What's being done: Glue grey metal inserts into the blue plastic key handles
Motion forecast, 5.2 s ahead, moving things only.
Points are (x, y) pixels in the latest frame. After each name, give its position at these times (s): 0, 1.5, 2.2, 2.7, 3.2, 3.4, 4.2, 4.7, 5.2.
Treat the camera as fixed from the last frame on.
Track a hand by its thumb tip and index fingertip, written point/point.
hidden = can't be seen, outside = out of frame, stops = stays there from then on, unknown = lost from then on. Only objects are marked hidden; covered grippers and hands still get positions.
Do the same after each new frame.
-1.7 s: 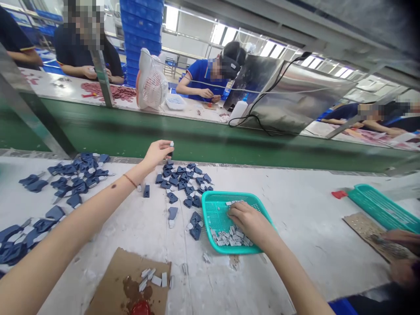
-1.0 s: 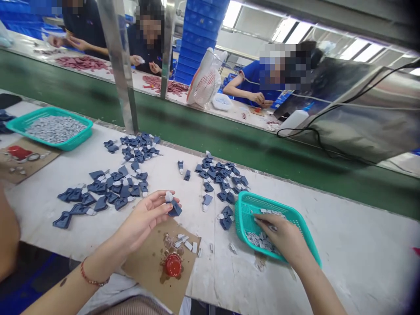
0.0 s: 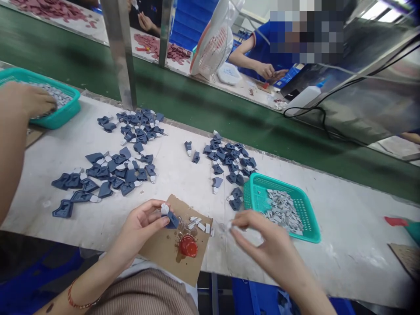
blue plastic key handle: (171, 219) (169, 234) (166, 228) (168, 227) (178, 209) (178, 195) (194, 111) (201, 105) (201, 105)
grey metal insert: (230, 226) (186, 234) (183, 230) (182, 227) (186, 212) (178, 201) hidden hidden hidden
left hand: (170, 214)/(168, 208) (180, 235)/(175, 230) (178, 230)/(173, 226) (181, 225)/(174, 219) (180, 205)/(180, 197) (184, 200)/(185, 191) (192, 120)/(190, 115) (209, 125)/(214, 118) (220, 136)/(219, 133)
right hand: (237, 226)/(236, 229) (191, 237)/(190, 243) (188, 232)/(179, 229) (196, 249)/(193, 214) (209, 236)/(208, 196) (230, 220)/(226, 197) (271, 203)/(264, 201) (280, 213)/(269, 208) (275, 210)/(271, 214)

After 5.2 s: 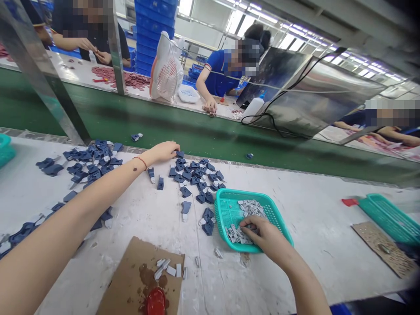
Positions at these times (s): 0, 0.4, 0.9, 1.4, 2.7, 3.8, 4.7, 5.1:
blue plastic key handle: (179, 154) (172, 145) (151, 219) (134, 264) (109, 293) (108, 313) (111, 293) (129, 251)
grey metal insert: hidden (243, 219) (195, 276) (196, 284) (146, 310) (129, 305) (133, 286) hidden
left hand: (181, 155)/(181, 152) (173, 151)/(174, 149) (153, 228)/(153, 220) (135, 272)/(143, 257) (121, 295)/(130, 281) (124, 307)/(140, 293) (135, 295)/(144, 280) (155, 251)/(153, 251)
right hand: (241, 225)/(240, 229) (244, 221)/(238, 216) (197, 279)/(193, 279) (200, 289)/(197, 281) (155, 310)/outside (136, 303)/(128, 311) (131, 270)/(131, 257) (160, 237)/(148, 230)

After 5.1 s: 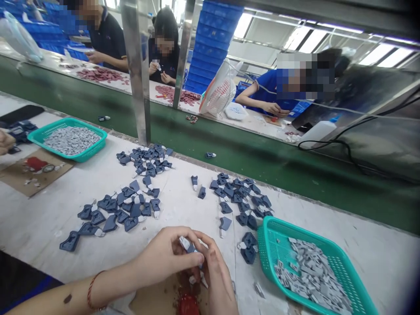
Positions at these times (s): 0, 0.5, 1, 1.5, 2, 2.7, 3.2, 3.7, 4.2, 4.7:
blue plastic key handle: (188, 246) (190, 142) (172, 145) (137, 152) stops
blue plastic key handle: (210, 155) (210, 155) (206, 151) (234, 171) (197, 238) (172, 266) (172, 274) (170, 277) (171, 280) (170, 282)
grey metal insert: hidden hidden hidden hidden (290, 272) (242, 301) (236, 305) (236, 303) (236, 312) (237, 314)
left hand: (208, 257)/(202, 256) (196, 144)/(192, 143) (200, 152)/(199, 147) (219, 162)/(214, 160) (202, 230)/(198, 225) (177, 261)/(179, 260) (178, 271)/(178, 265) (175, 274)/(179, 266) (177, 280)/(179, 271) (176, 276)/(179, 269)

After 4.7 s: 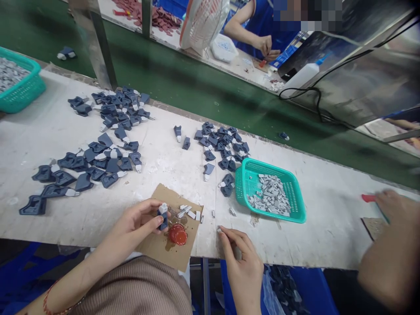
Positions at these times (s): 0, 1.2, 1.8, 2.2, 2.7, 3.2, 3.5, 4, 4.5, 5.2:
blue plastic key handle: (163, 219) (158, 223) (157, 223) (159, 226) (153, 226) (155, 223) (157, 219) (185, 217) (184, 124) (171, 81)
grey metal insert: (219, 229) (185, 237) (181, 237) (177, 230) (171, 228) (172, 226) hidden hidden hidden hidden
left hand: (167, 214)/(170, 209) (163, 219)/(165, 216) (162, 224)/(163, 219) (167, 227)/(165, 223) (165, 228)/(165, 222) (169, 226)/(165, 218) (173, 215)/(169, 211) (195, 214)/(190, 204) (187, 121)/(185, 123) (196, 99)/(196, 93)
right hand: (223, 234)/(218, 232) (189, 239)/(187, 241) (187, 238)/(184, 243) (183, 232)/(181, 234) (176, 231)/(173, 233) (191, 233)/(184, 212) (185, 244)/(186, 208) (213, 233)/(215, 202) (283, 200)/(273, 192) (264, 193)/(262, 193)

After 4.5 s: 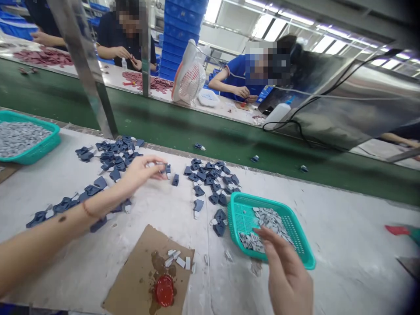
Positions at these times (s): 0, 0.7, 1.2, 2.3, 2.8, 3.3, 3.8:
blue plastic key handle: (165, 168) (155, 135) stops
blue plastic key handle: (199, 147) (199, 147) (183, 140) (142, 256) (130, 277) (132, 281) (136, 289)
grey metal insert: hidden hidden (249, 261) (222, 284) (185, 290) (159, 287) (154, 290)
left hand: (168, 165)/(168, 165) (182, 141)/(182, 136) (183, 144)/(182, 143) (151, 243)/(155, 231) (140, 274)/(140, 260) (137, 282)/(139, 271) (143, 290)/(143, 279)
right hand: (267, 241)/(259, 231) (257, 231)/(255, 230) (247, 258)/(252, 262) (224, 291)/(224, 280) (189, 295)/(188, 294) (165, 292)/(159, 297) (158, 294)/(156, 295)

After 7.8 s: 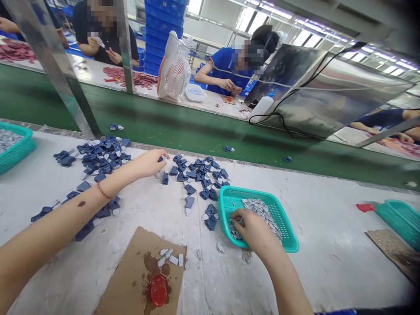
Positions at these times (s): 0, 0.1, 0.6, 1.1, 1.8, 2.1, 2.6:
blue plastic key handle: (161, 159) (156, 168) (148, 263) (147, 290) (123, 285) (112, 275) (118, 279)
grey metal insert: hidden hidden (236, 217) (174, 265) (145, 279) (153, 292) (153, 291)
left hand: (165, 161)/(169, 159) (162, 169)/(168, 168) (171, 239)/(177, 243) (170, 254)/(166, 278) (141, 279)/(145, 288) (114, 269)/(127, 254) (117, 276)/(126, 263)
right hand: (235, 220)/(230, 219) (234, 220)/(228, 217) (234, 218)/(234, 217) (175, 263)/(173, 264) (154, 286)/(144, 282) (160, 292)/(154, 297) (159, 289)/(154, 300)

